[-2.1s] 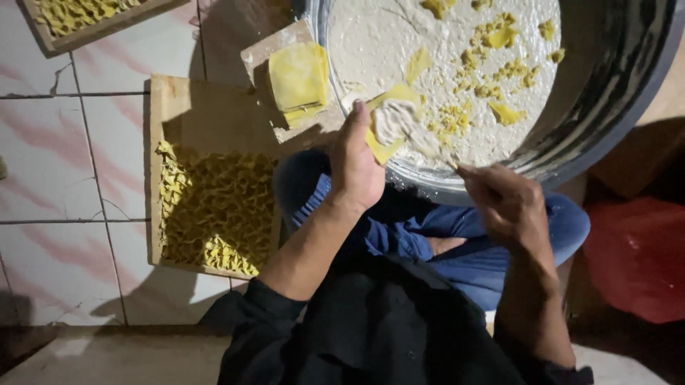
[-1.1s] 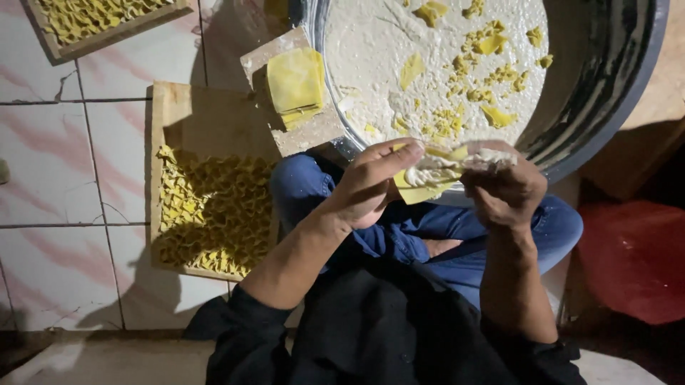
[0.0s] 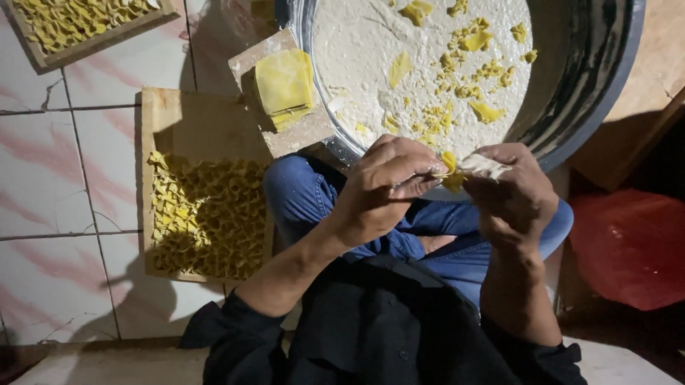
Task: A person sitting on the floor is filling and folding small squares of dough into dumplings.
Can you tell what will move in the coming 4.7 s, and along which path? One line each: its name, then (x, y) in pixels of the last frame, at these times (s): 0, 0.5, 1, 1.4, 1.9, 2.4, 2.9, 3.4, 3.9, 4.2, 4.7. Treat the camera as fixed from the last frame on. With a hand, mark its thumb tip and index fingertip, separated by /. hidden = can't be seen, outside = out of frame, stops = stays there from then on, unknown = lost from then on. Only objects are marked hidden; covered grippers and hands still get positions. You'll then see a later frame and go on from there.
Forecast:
metal fork: (482, 168) (466, 148) (435, 117) (437, 100) (422, 87) (453, 124) (445, 124) (448, 109) (440, 112) (436, 110) (416, 147)
yellow dough square: (451, 171) (429, 171) (412, 162) (403, 165) (398, 168) (172, 144) (156, 155) hidden hidden hidden hidden
yellow dough square: (284, 80) (284, 80) (284, 80) (284, 80) (284, 80) (284, 80) (284, 80) (284, 80) (294, 77) (270, 78) (336, 113)
left hand: (432, 177)/(435, 165) (424, 176)/(432, 143) (404, 169)/(410, 136) (396, 172)/(399, 142) (390, 171)/(400, 148) (169, 145)/(169, 143) (169, 160)/(174, 154) (191, 109)/(188, 103) (292, 91)/(286, 107) (228, 64)/(250, 61) (310, 99)/(317, 98)
right hand: (468, 190)/(479, 177) (429, 173)/(466, 141) (431, 153)/(457, 108) (414, 166)/(440, 123) (398, 158)/(431, 123) (437, 146)/(451, 128) (427, 143)/(445, 126) (437, 146)/(449, 129) (428, 151)/(445, 128) (442, 144)/(441, 124) (433, 149)/(421, 149)

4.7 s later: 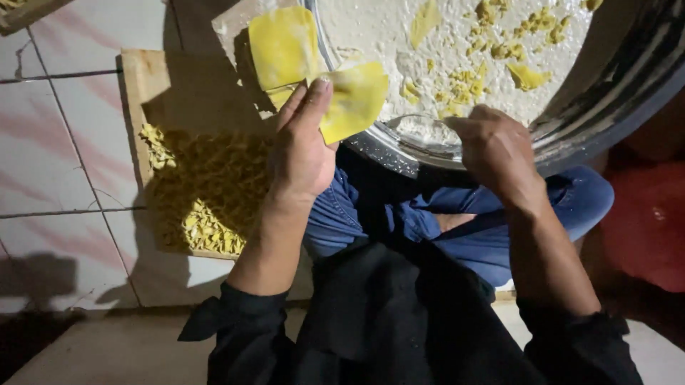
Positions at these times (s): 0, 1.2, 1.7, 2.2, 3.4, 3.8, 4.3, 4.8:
metal fork: (441, 127) (448, 104) (445, 131) (460, 135) (487, 146) (516, 144) (528, 146) (576, 162)
yellow dough square: (349, 101) (388, 83) (405, 103) (417, 112) (402, 106) (446, 144) (462, 161) (483, 170)
left hand: (317, 84)/(326, 79) (351, 73)/(372, 60) (367, 93)/(392, 79) (374, 92)/(405, 84) (371, 97)/(397, 77) (424, 125)/(446, 120) (445, 143)/(456, 151) (449, 215)/(462, 138)
right hand: (460, 131)/(446, 130) (476, 151)/(472, 139) (486, 164)/(475, 154) (491, 164)/(484, 155) (530, 207)/(511, 173) (471, 153)/(493, 130) (489, 169)/(505, 166) (520, 186)/(558, 200)

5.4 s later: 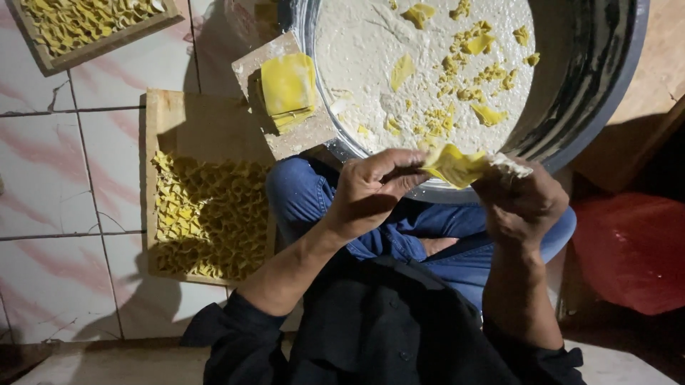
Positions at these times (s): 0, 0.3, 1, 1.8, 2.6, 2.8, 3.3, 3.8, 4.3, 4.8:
metal fork: (508, 168) (479, 177) (477, 145) (425, 114) (429, 112) (428, 110) (434, 113) (429, 114) (443, 141) (433, 158)
yellow dough square: (455, 166) (447, 170) (430, 170) (170, 140) hidden hidden hidden hidden hidden hidden
yellow dough square: (288, 83) (288, 83) (288, 83) (288, 83) (288, 83) (288, 83) (301, 77) (252, 60) (273, 87) (340, 116)
left hand: (425, 184)/(424, 160) (435, 176)/(435, 164) (422, 173)/(428, 155) (171, 145)/(165, 138) (178, 163)/(165, 150) (218, 108)/(216, 100) (306, 105)/(298, 97) (237, 60)/(242, 63) (255, 76)/(258, 65) (316, 97)/(326, 95)
right hand: (477, 188)/(503, 161) (448, 183)/(466, 176) (439, 183)/(477, 142) (419, 151)/(431, 130) (420, 152)/(437, 130) (421, 151)/(435, 129) (428, 156)/(443, 132) (427, 155)/(439, 131) (463, 149)/(448, 137) (453, 166)/(444, 164)

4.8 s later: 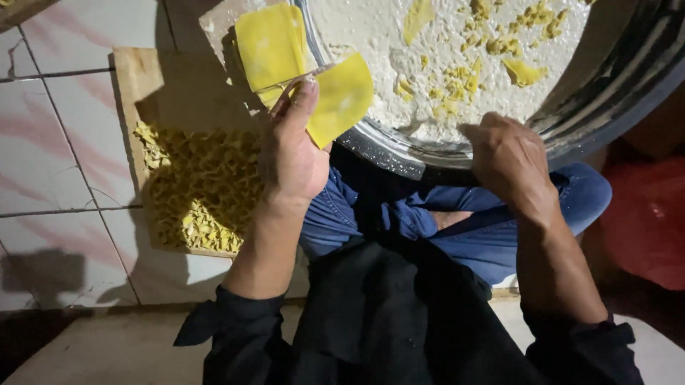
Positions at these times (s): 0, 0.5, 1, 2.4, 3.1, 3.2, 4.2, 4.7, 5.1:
metal fork: (452, 133) (434, 126) (430, 118) (449, 138) (481, 150) (466, 168) (543, 121) (473, 163) (468, 165)
yellow dough square: (339, 98) (331, 99) (397, 91) (397, 105) (412, 143) (421, 161) (415, 162) (425, 154) (432, 159)
left hand: (307, 78)/(320, 72) (287, 81)/(306, 69) (349, 83)/(379, 65) (356, 92)/(391, 80) (392, 113)/(423, 128) (411, 121)/(434, 147) (398, 129)/(431, 147) (408, 125)/(423, 153) (418, 145)/(436, 138)
right hand: (475, 143)/(464, 139) (461, 139)/(453, 141) (455, 156)/(454, 138) (486, 181)/(476, 169) (538, 166)/(532, 171) (531, 175)/(529, 168) (585, 141)/(576, 139) (536, 170)/(522, 178) (524, 183)/(512, 176)

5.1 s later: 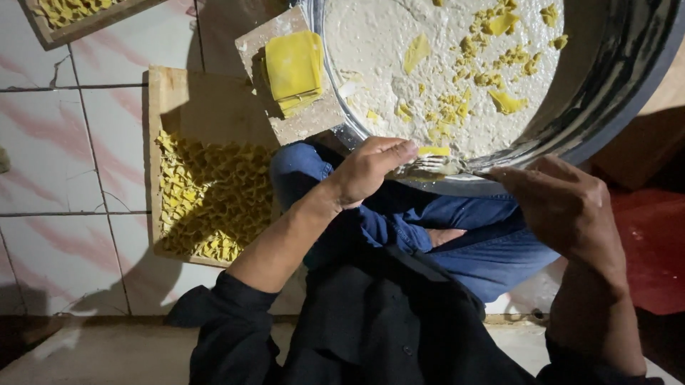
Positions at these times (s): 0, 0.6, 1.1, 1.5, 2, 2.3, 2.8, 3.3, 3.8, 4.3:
metal fork: (455, 167) (443, 158) (452, 161) (450, 152) (431, 143) (423, 149) (455, 150) (508, 200) (496, 183) (534, 183)
yellow dough square: (424, 160) (409, 131) (397, 123) (386, 125) (367, 115) (362, 119) (374, 120) (421, 165) (434, 186) (457, 184)
left hand: (412, 144)/(428, 145) (383, 114)/(407, 124) (364, 111)/(387, 107) (352, 110)/(382, 100) (340, 103)/(351, 88) (329, 117)/(338, 106) (346, 102)/(363, 93) (396, 142)/(415, 139) (413, 165)/(439, 168) (429, 201)/(426, 175)
right hand: (503, 182)/(493, 175) (479, 185)/(467, 176) (492, 182)/(475, 174) (494, 176)/(476, 168) (464, 159)/(452, 157) (448, 153)/(440, 150) (475, 173)/(475, 165) (453, 188)/(464, 177) (466, 189)/(471, 180) (481, 186)/(496, 205)

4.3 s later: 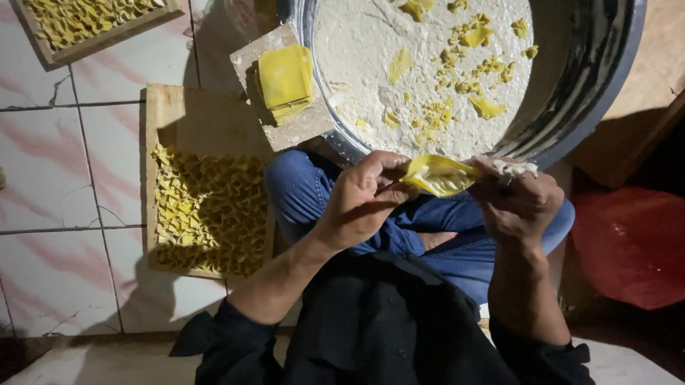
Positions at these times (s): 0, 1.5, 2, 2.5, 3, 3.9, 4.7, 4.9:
metal fork: (512, 171) (441, 118) (449, 116) (446, 114) (443, 119) (435, 117) (418, 148) (412, 155)
yellow dough square: (440, 175) (234, 131) hidden hidden hidden hidden hidden hidden
yellow dough square: (285, 76) (285, 76) (285, 76) (285, 76) (285, 76) (248, 59) (297, 117) (303, 117)
left hand: (414, 190)/(410, 167) (241, 145)/(232, 133) (222, 160)/(221, 150) (263, 167)/(216, 153) (215, 103)/(210, 93) (222, 61)/(222, 67) (273, 96)/(281, 85) (280, 101)/(290, 88)
right hand: (463, 177)/(478, 194) (434, 151)/(453, 128) (445, 148)/(454, 129) (444, 150)/(450, 131) (436, 152)/(451, 131) (440, 147)/(444, 128) (438, 155)/(429, 157) (430, 162)/(421, 157)

